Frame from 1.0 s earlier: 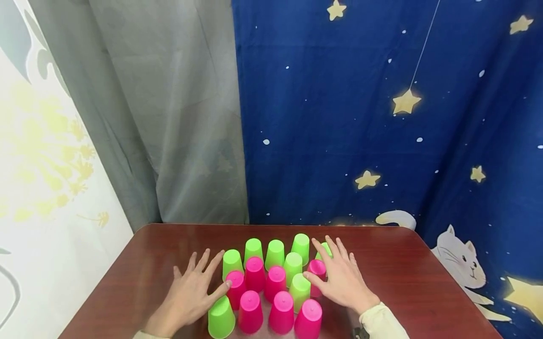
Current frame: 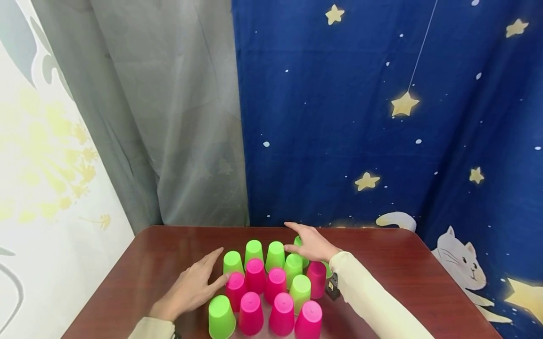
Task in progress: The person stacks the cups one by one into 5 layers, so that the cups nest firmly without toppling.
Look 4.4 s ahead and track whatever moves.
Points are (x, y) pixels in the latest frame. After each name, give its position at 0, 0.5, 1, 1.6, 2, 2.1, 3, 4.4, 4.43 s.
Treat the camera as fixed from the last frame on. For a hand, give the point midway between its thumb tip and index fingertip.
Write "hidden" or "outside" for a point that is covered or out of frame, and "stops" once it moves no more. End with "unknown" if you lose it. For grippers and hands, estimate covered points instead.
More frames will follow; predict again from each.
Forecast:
green plastic cup: (275, 255) (275, 255) (275, 255) (274, 256) (274, 255) (275, 254) (274, 243) (269, 231) (269, 231)
left hand: (222, 264) (221, 267) (219, 270) (215, 276) (211, 283) (210, 283) (214, 297) (219, 307) (219, 307)
right hand: (280, 237) (270, 243) (268, 249) (269, 252) (269, 251) (269, 250) (268, 235) (263, 223) (263, 223)

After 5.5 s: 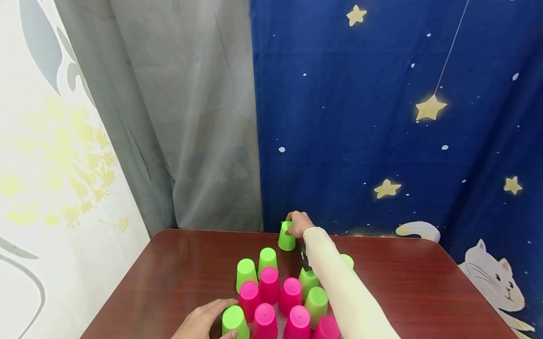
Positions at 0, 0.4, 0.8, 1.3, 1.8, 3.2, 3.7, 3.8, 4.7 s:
green plastic cup: (235, 323) (235, 323) (233, 322) (221, 315) (216, 295) (239, 245) (253, 243) (255, 243) (269, 236)
left hand: (233, 319) (232, 319) (229, 318) (219, 306) (214, 287) (236, 239) (251, 235) (252, 234) (266, 230)
right hand: (281, 227) (282, 228) (282, 226) (295, 217) (314, 230) (337, 262) stops

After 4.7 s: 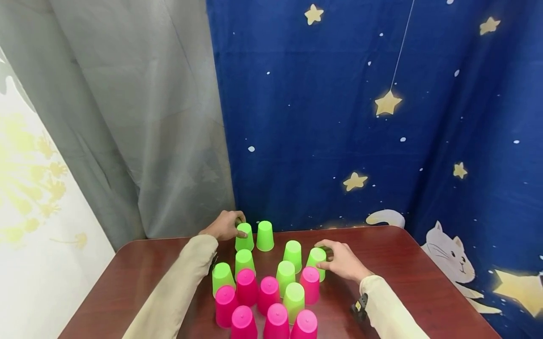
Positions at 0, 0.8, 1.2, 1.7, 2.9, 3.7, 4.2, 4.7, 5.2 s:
green plastic cup: (316, 263) (316, 263) (316, 263) (315, 260) (297, 239) (287, 235) stops
left hand: (241, 231) (240, 231) (237, 229) (232, 228) (210, 287) (223, 295) (224, 299) (224, 300) (217, 299)
right hand: (311, 258) (310, 258) (310, 258) (310, 255) (293, 232) (283, 229) (281, 229) (282, 230) (298, 233)

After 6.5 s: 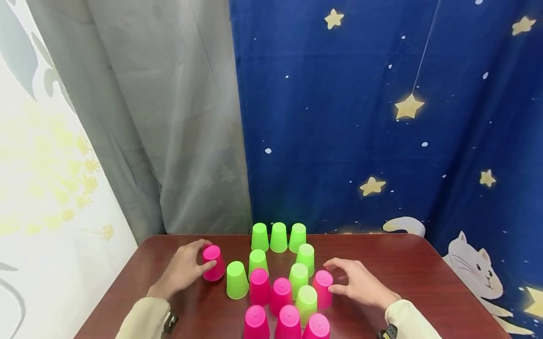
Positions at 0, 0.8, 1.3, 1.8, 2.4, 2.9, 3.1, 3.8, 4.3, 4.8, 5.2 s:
pink plastic cup: (214, 263) (229, 245) (237, 241) stops
pink plastic cup: (322, 289) (322, 289) (322, 289) (322, 289) (322, 289) (324, 286) (325, 282) (327, 260) (322, 248) (318, 242) (317, 241)
left hand: (207, 255) (223, 239) (232, 235) (235, 233) (235, 234) (223, 241) (221, 247) (232, 270) (233, 274) (229, 275) (223, 271)
right hand: (320, 281) (317, 282) (316, 281) (315, 282) (316, 282) (318, 278) (319, 274) (323, 252) (319, 239) (316, 234) (315, 233)

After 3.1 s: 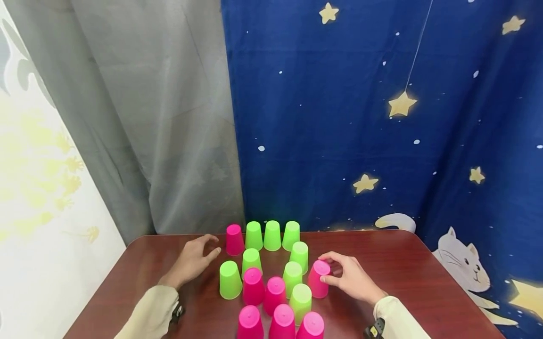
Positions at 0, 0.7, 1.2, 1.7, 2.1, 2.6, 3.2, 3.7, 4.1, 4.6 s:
pink plastic cup: (319, 280) (320, 258) (316, 247) (312, 241) stops
green plastic cup: (230, 280) (230, 280) (231, 281) (229, 281) (222, 279) (220, 274) (218, 268) (224, 249) (234, 231) (240, 221)
left hand: (213, 247) (225, 270) (227, 274) (222, 275) (216, 272) (213, 265) (214, 259) (219, 242) (228, 224) (234, 213)
right hand: (314, 272) (317, 250) (313, 237) (310, 232) (309, 231) (307, 231) (317, 232) (323, 239) (323, 253) (311, 278)

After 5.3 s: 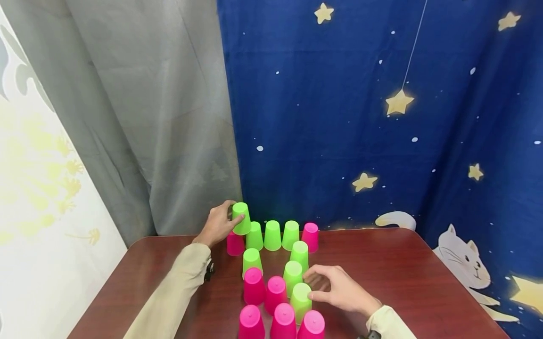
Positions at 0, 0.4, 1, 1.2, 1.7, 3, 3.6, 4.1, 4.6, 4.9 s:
green plastic cup: (300, 301) (301, 301) (301, 300) (303, 298) (304, 290) (280, 242) (272, 224) (265, 217) stops
left hand: (235, 210) (234, 210) (223, 226) (225, 244) (237, 293) (245, 319) stops
right hand: (300, 289) (295, 296) (294, 296) (296, 293) (297, 284) (271, 234) (263, 216) (259, 208) (256, 206) (257, 204)

